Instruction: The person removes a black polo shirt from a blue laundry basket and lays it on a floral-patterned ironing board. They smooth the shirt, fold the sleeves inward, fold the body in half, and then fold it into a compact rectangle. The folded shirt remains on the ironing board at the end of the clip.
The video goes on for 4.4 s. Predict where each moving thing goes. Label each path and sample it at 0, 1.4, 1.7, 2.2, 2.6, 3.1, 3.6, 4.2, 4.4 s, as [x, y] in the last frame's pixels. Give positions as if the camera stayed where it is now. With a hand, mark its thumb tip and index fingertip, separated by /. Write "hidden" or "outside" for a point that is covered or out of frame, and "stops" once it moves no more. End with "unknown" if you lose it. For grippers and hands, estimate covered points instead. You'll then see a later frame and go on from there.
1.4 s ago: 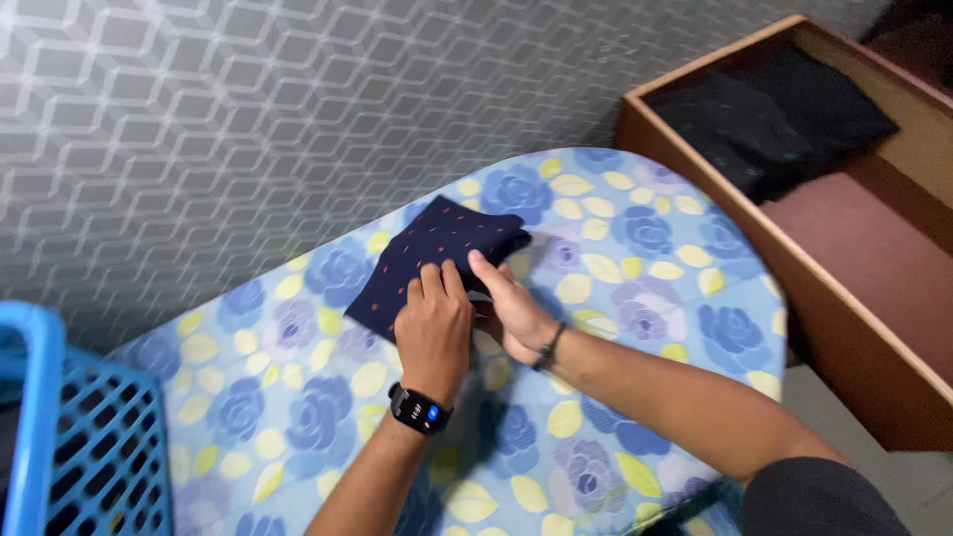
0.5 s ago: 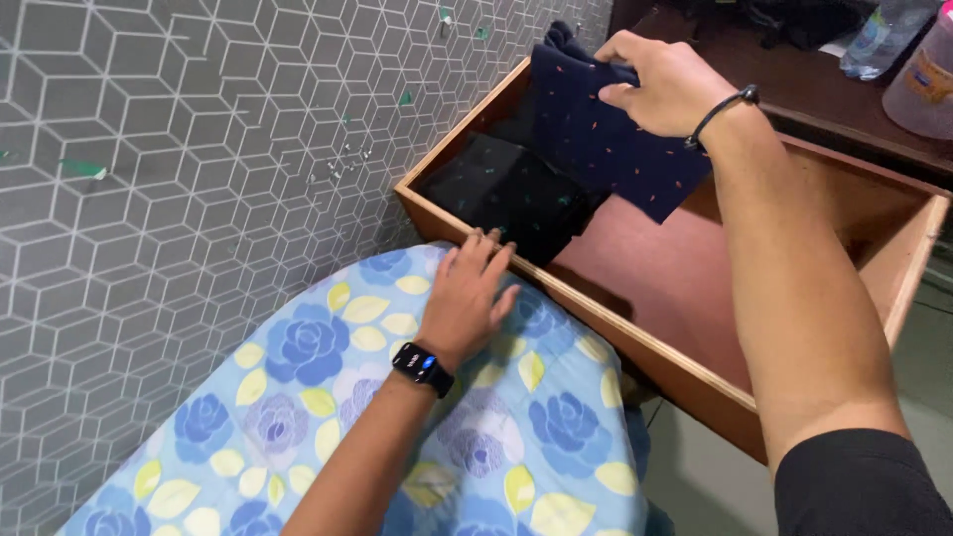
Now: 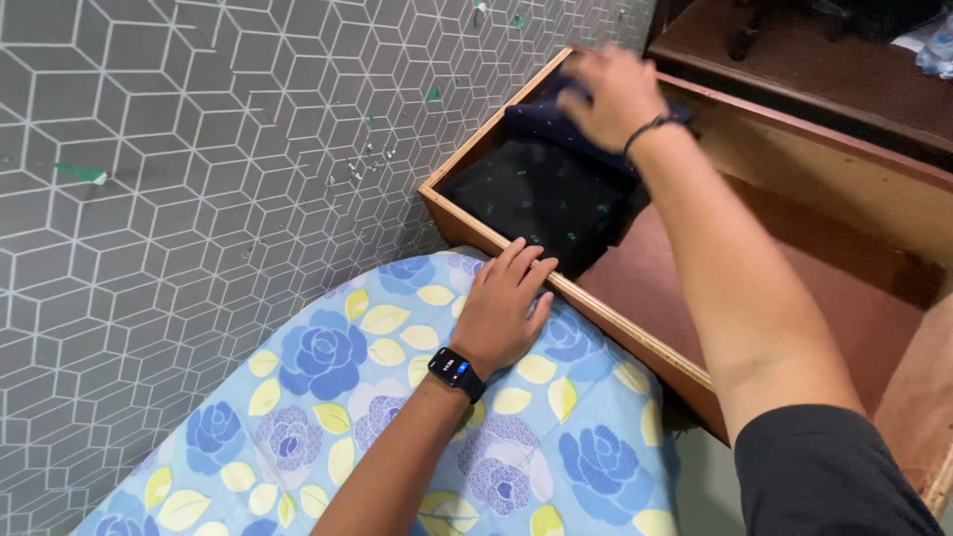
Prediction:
folded navy garment with pink specks: [573, 116] [599, 107] [593, 113] stops
left hand: [547, 295]/[555, 262] [547, 298]/[557, 263] [543, 295]/[554, 258] [544, 295]/[556, 261] [547, 292]/[558, 260] [546, 292]/[557, 254] [332, 448]/[328, 406] outside outside
right hand: [561, 97]/[565, 68] [565, 105]/[571, 93] [637, 115]/[687, 108] [624, 96]/[676, 137] [617, 85]/[657, 42] [533, 141]/[551, 112] [371, 320]/[353, 270] outside outside

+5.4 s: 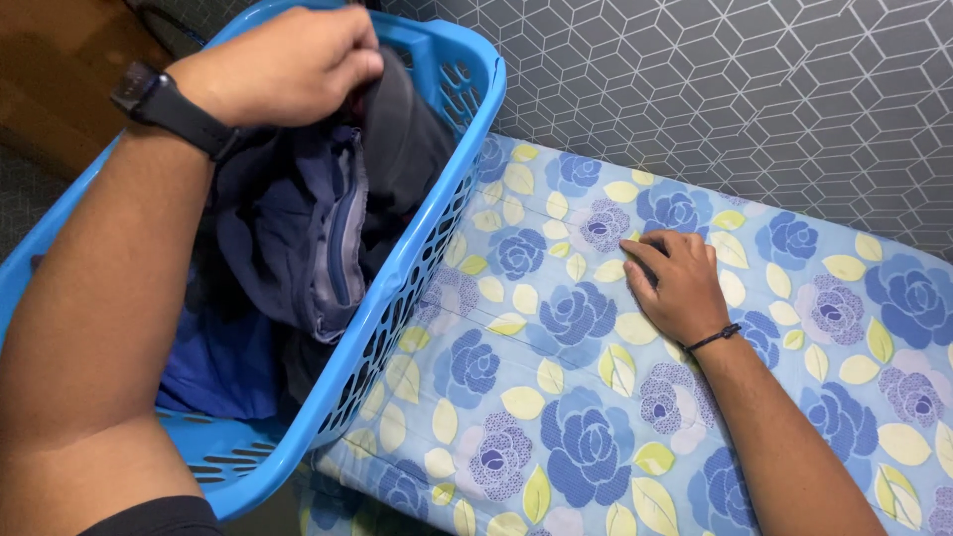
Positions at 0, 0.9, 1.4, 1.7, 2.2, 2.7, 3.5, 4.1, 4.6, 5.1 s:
black polo shirt with red trim: [399, 141] [569, 132] [681, 263] [721, 273] [722, 283] [798, 273] outside [877, 391] [672, 488] [780, 359]
left hand: [380, 66]/[366, 72] [661, 287]/[645, 238] [398, 191]/[372, 127] [390, 195]/[365, 167] [571, 197]/[534, 167] [676, 299]/[679, 295] [885, 363]/[873, 296] [643, 141]/[642, 148] [494, 125]/[496, 125] [607, 65]/[614, 10]
right hand: [628, 266]/[623, 246] [603, 169]/[591, 130] [941, 252]/[905, 232] [936, 262]/outside [938, 281]/outside outside outside unknown

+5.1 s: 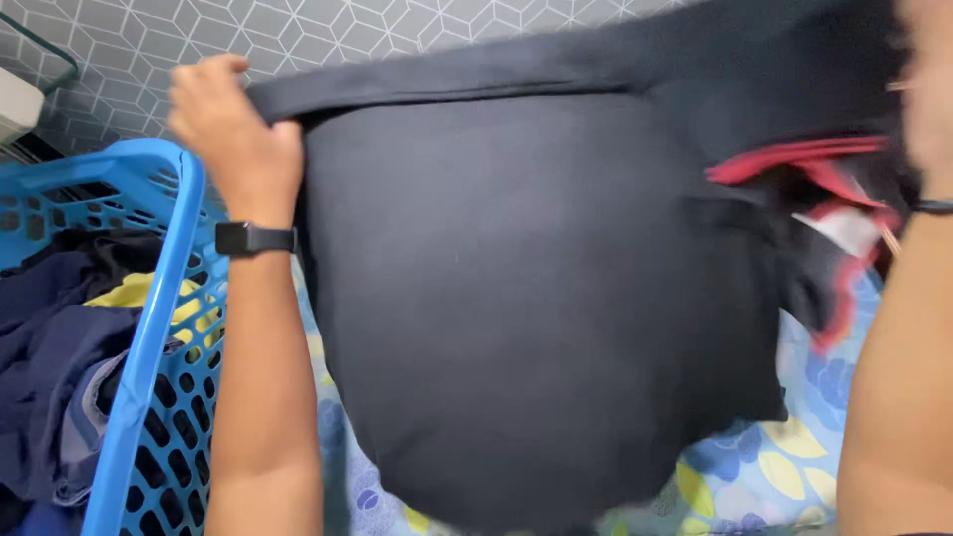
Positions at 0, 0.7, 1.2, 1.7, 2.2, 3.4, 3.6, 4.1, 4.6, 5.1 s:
black polo shirt with red trim: [543, 283] [552, 292] [584, 394] [570, 395] [554, 364] [570, 358] [578, 357] [584, 359] [583, 320] [578, 329]
left hand: [274, 120]/[241, 77] [366, 361]/[358, 363] [345, 492]/[309, 462] [341, 279]/[354, 248] [335, 241]/[319, 253] [312, 233]/[308, 209] [326, 236]/[309, 223] [579, 287]/[584, 276] [718, 308]/[704, 309] [717, 308]/[702, 312]
right hand: [859, 22]/[878, 7] [759, 378]/[779, 391] [850, 386]/[861, 370] [758, 268]/[735, 202] [757, 155]/[752, 166] [759, 202]/[792, 223] [769, 221]/[806, 251] [787, 280]/[826, 301] [818, 279]/[832, 282] [848, 259]/[866, 267]

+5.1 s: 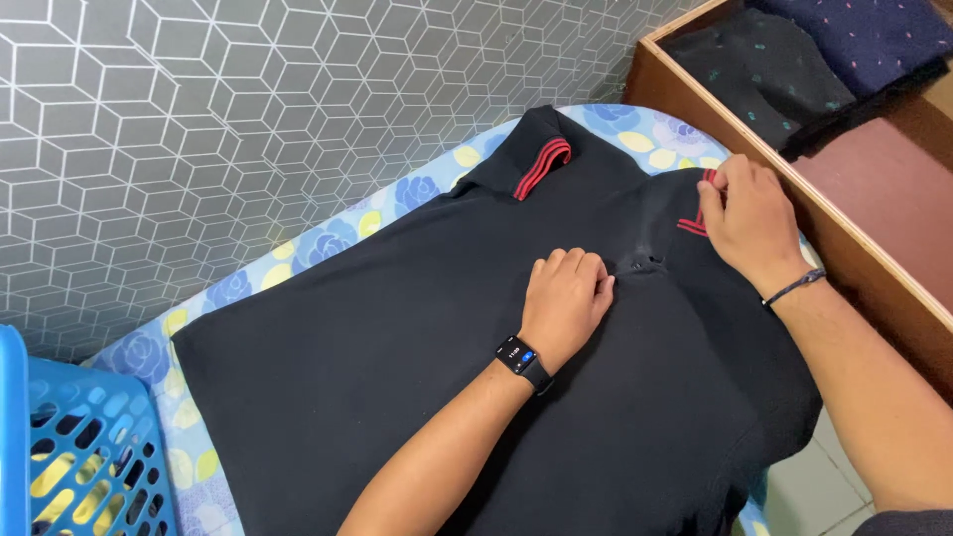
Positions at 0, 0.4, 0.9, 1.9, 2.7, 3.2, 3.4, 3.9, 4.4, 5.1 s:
black polo shirt with red trim: [491, 342] [474, 350] [481, 370] [474, 367] [467, 359] [479, 357] [477, 358] [479, 360] [482, 359] [473, 365]
left hand: [608, 277]/[595, 287] [571, 293]/[549, 287] [243, 320]/[244, 299] [183, 342]/[168, 334] [261, 270]/[257, 258] [343, 228]/[329, 232] [305, 246]/[287, 248] [221, 316]/[180, 301] [180, 339]/[159, 354] [155, 327]/[141, 342]
right hand: [706, 187]/[723, 189] [698, 174]/[719, 155] [537, 165]/[520, 123] [563, 99]/[563, 83] [519, 119]/[531, 82] [472, 202]/[469, 185] [471, 199]/[468, 173] [533, 151]/[543, 122] [570, 142]/[590, 138] [565, 127]/[587, 131]

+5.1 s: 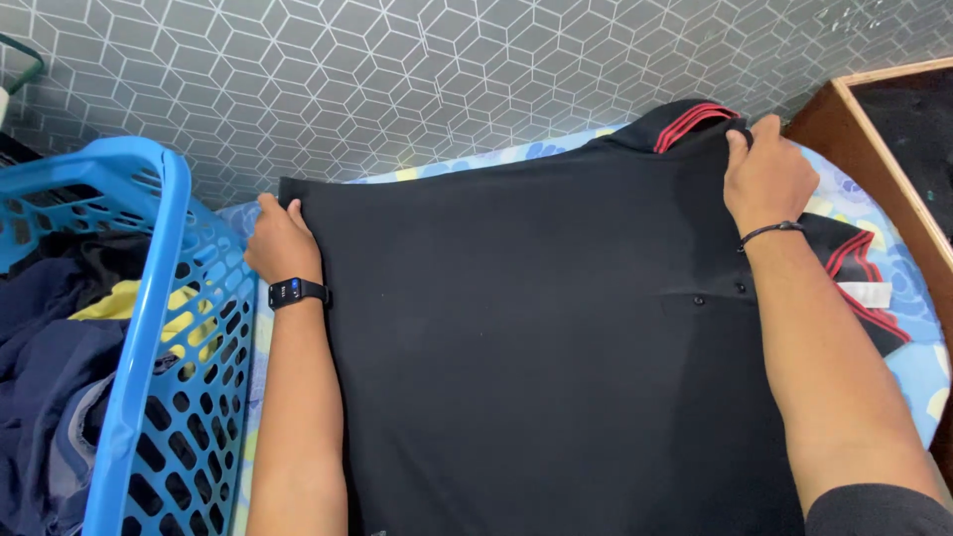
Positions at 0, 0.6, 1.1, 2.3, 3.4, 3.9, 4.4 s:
black polo shirt with red trim: [558, 335] [563, 328] [572, 328] [557, 327] [546, 339] [568, 369] [580, 376]
left hand: [292, 201]/[277, 210] [484, 187]/[477, 185] [588, 183]/[591, 158] [457, 175]/[455, 161] [282, 237]/[291, 240] [270, 354]/[282, 339] [329, 387]/[337, 341]
right hand: [736, 133]/[758, 143] [716, 145]/[717, 136] [718, 134]/[746, 92] [690, 125]/[719, 84] [718, 92]/[725, 77] unknown

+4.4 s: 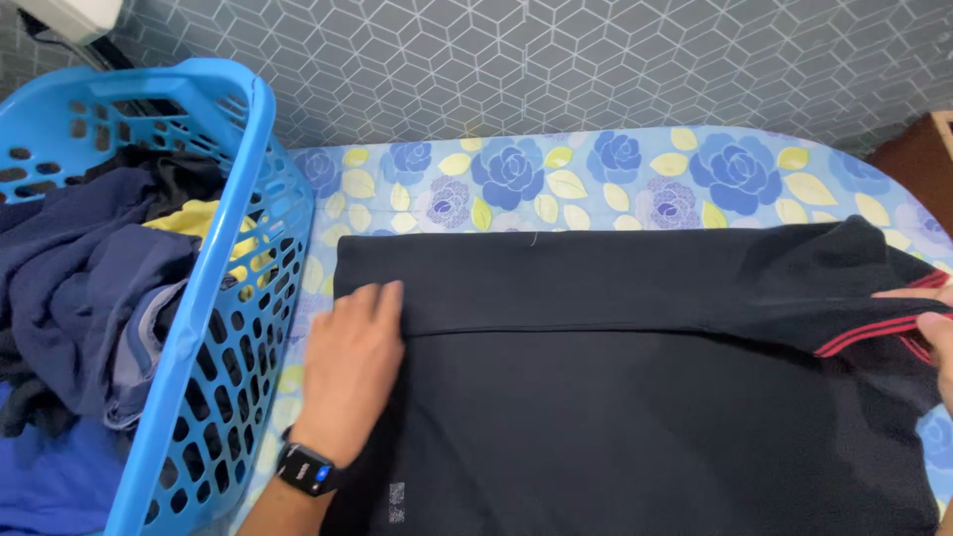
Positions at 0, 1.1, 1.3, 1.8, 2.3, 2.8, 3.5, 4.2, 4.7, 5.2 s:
black polo shirt with red trim: [625, 372] [623, 376] [621, 373] [621, 371] [611, 314] [596, 315] [590, 323] [583, 320] [593, 312] [599, 326]
left hand: [378, 332]/[393, 289] [584, 266]/[598, 239] [551, 242]/[576, 226] [455, 218]/[420, 240] [436, 139]/[397, 170] [372, 130]/[346, 171] [358, 146]/[359, 142] [445, 207]/[425, 169] [420, 199]/[396, 164] [640, 285]/[683, 245]
right hand: [918, 317]/[882, 304] [866, 211]/[883, 202] [857, 231]/[861, 235] [901, 211]/[902, 221] [867, 137]/[876, 140] [876, 152]/[898, 141] [828, 165]/[861, 134] [626, 203]/[638, 171] [775, 201]/[796, 161] [838, 212]/[825, 199]

